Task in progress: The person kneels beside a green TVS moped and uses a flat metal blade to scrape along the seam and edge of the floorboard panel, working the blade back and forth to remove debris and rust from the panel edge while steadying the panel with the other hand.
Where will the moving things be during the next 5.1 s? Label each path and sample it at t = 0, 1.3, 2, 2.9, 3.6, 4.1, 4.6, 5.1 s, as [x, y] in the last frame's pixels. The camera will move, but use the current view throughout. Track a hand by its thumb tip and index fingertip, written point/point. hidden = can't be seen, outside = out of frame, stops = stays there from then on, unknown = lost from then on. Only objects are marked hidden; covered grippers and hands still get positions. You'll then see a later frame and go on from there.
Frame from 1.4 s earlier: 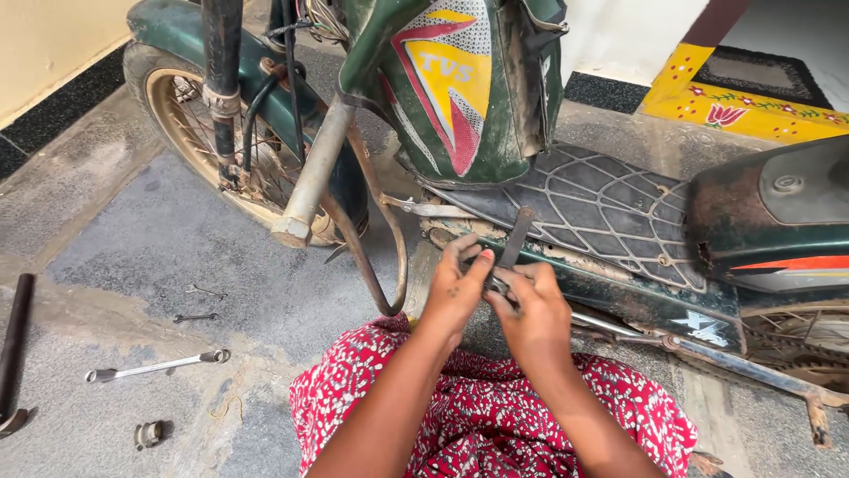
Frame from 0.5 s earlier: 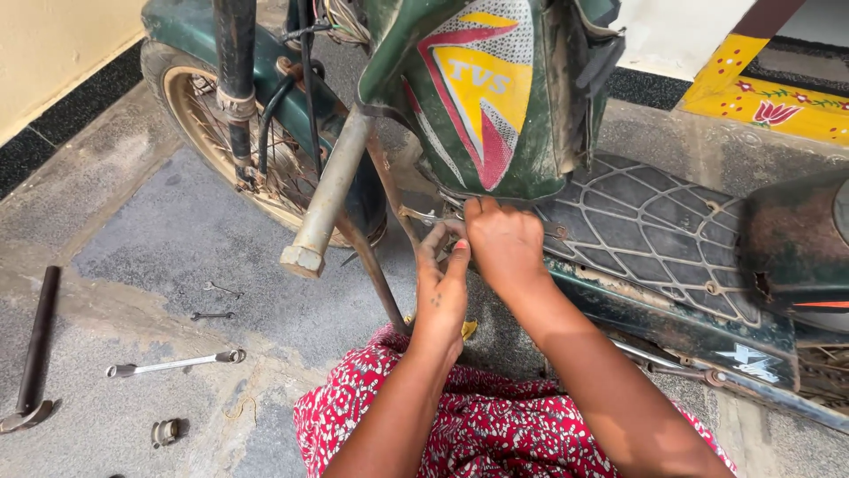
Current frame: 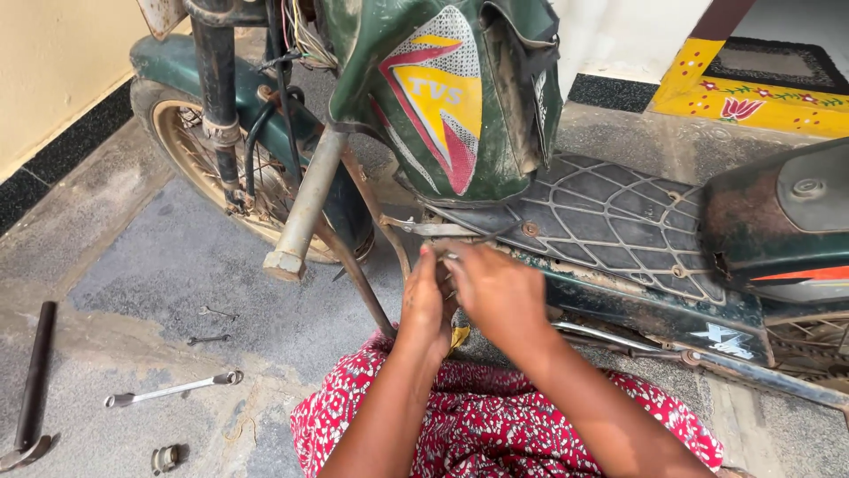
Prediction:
flat metal blade: [478, 240] [580, 240] [572, 224] [579, 260] [525, 266] [519, 230] [489, 241] [610, 252]
left hand: [422, 246]/[446, 248] [492, 262]/[500, 256] [496, 255]/[503, 248] [486, 254]/[493, 246] [483, 252]/[491, 240] [448, 231]/[446, 215] [440, 229]/[441, 218] [507, 252]/[508, 239]
right hand: [455, 274]/[453, 246] [608, 256]/[605, 230] [597, 234]/[587, 210] [586, 283]/[586, 246] [532, 321]/[529, 290] [472, 257]/[474, 245] [461, 275]/[457, 255] [620, 247]/[625, 250]

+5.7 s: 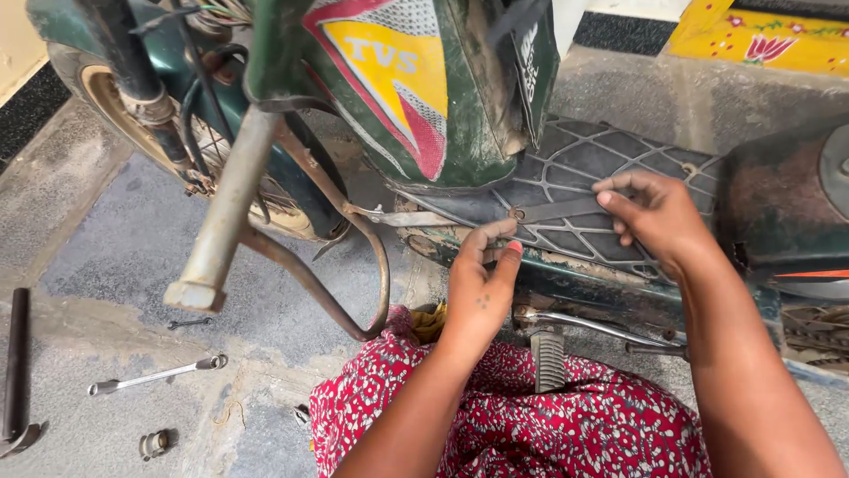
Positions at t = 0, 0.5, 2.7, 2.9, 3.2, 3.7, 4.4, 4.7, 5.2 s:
flat metal blade: [573, 207] [553, 206] outside outside outside outside outside outside [648, 275]
right hand: [600, 199]/[595, 193] [577, 202]/[574, 183] outside outside outside outside outside outside/[769, 473] [664, 303]/[669, 264]

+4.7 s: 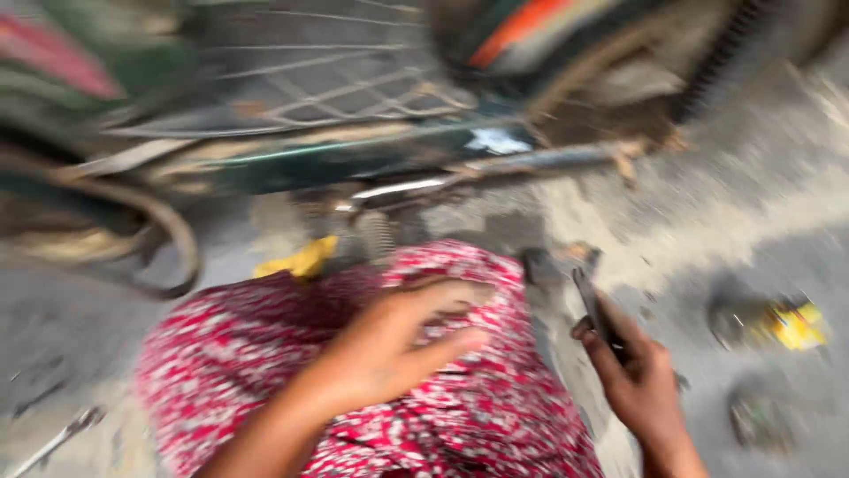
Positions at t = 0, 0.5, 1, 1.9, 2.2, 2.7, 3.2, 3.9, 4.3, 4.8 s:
flat metal blade: [597, 313] [398, 157] [380, 143] [382, 148] [378, 148] [359, 141] [359, 149] [386, 151] [374, 155] [364, 151]
left hand: [479, 340]/[486, 294] [325, 161]/[311, 134] [316, 175]/[330, 183] [330, 182]/[338, 182] [335, 185]/[342, 185] [343, 183]/[349, 185] [326, 162]/[346, 180] [328, 177]/[344, 183] [332, 179]/[345, 180] [335, 182]/[348, 182]
right hand: [590, 340]/[596, 299] [417, 177]/[409, 141] [392, 161]/[376, 135] [401, 165]/[382, 141] [401, 160]/[377, 141] [396, 144]/[356, 131] [397, 155]/[356, 144] [403, 156]/[393, 139] [383, 171]/[374, 145] [379, 165]/[370, 143]

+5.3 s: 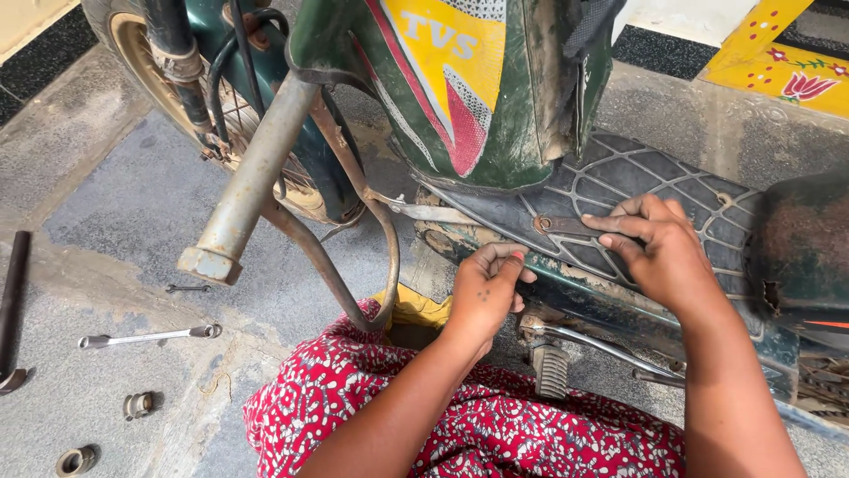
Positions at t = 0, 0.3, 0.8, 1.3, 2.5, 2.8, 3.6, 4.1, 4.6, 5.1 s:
flat metal blade: [584, 227] [579, 232] [587, 236] [597, 235] [610, 238] [607, 245] [586, 265] [542, 267] [563, 268] [603, 255]
left hand: [518, 254]/[526, 254] [516, 252]/[525, 253] [520, 250]/[528, 251] [523, 254]/[531, 246] [516, 257]/[518, 246] [515, 255]/[517, 244] [508, 244]/[515, 233] [489, 225]/[499, 211] [481, 224]/[490, 209] [481, 226]/[488, 214]
right hand: [603, 245]/[589, 219] [599, 257]/[587, 226] [613, 296]/[607, 244] [633, 280]/[618, 242] [657, 270]/[636, 238] [652, 287]/[636, 252] [603, 306]/[611, 287] [535, 289]/[519, 274] [560, 305]/[550, 284] [633, 284]/[622, 262]

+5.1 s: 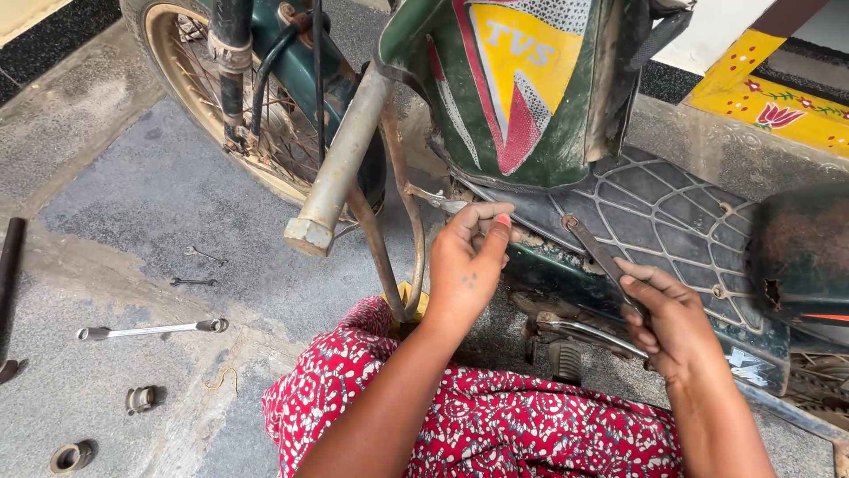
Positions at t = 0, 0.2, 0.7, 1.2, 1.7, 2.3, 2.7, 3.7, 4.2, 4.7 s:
flat metal blade: [601, 256] [595, 258] [582, 267] [548, 248] [550, 267] hidden hidden hidden [536, 292] [554, 258]
left hand: [506, 220]/[511, 210] [507, 219]/[512, 209] [519, 228]/[526, 217] [512, 226]/[518, 215] [501, 219]/[506, 208] [512, 245]/[511, 234] [496, 257]/[495, 242] [490, 267]/[487, 248] [517, 247]/[510, 242] [547, 281]/[545, 284]
right hand: [627, 281]/[616, 263] [619, 284]/[610, 267] [597, 284]/[580, 306] [533, 243]/[498, 233] [559, 281]/[535, 288] [486, 327]/[480, 325] [393, 293]/[399, 269] [371, 308]/[374, 296] [563, 293]/[556, 287] [555, 290]/[556, 268]

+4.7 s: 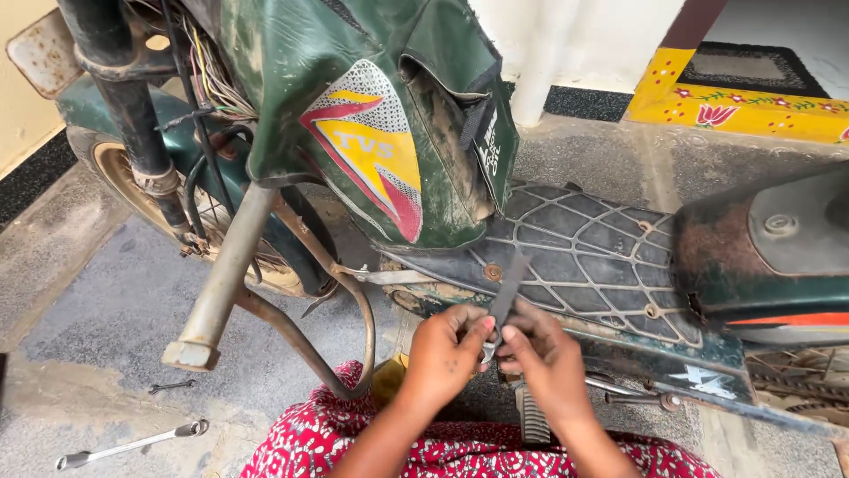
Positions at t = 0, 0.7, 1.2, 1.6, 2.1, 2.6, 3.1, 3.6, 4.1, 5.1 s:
flat metal blade: [504, 300] [528, 301] [528, 303] [513, 309] [504, 312] [496, 302] [495, 304] [537, 298] [535, 295] [536, 314]
left hand: [495, 328]/[498, 329] [483, 323]/[481, 312] [486, 326]/[483, 317] [487, 330]/[486, 318] [466, 319]/[467, 306] [446, 306]/[446, 295] [442, 302]/[439, 292] [445, 307]/[446, 295] [447, 306]/[447, 295] [435, 307]/[437, 296]
right hand: [513, 330]/[515, 306] [553, 324]/[543, 304] [548, 320]/[538, 302] [527, 328]/[521, 308] [511, 325]/[507, 314] [489, 313]/[459, 314] [490, 317]/[478, 316] [555, 310]/[554, 311] [546, 309]/[565, 315] [552, 319]/[529, 342]

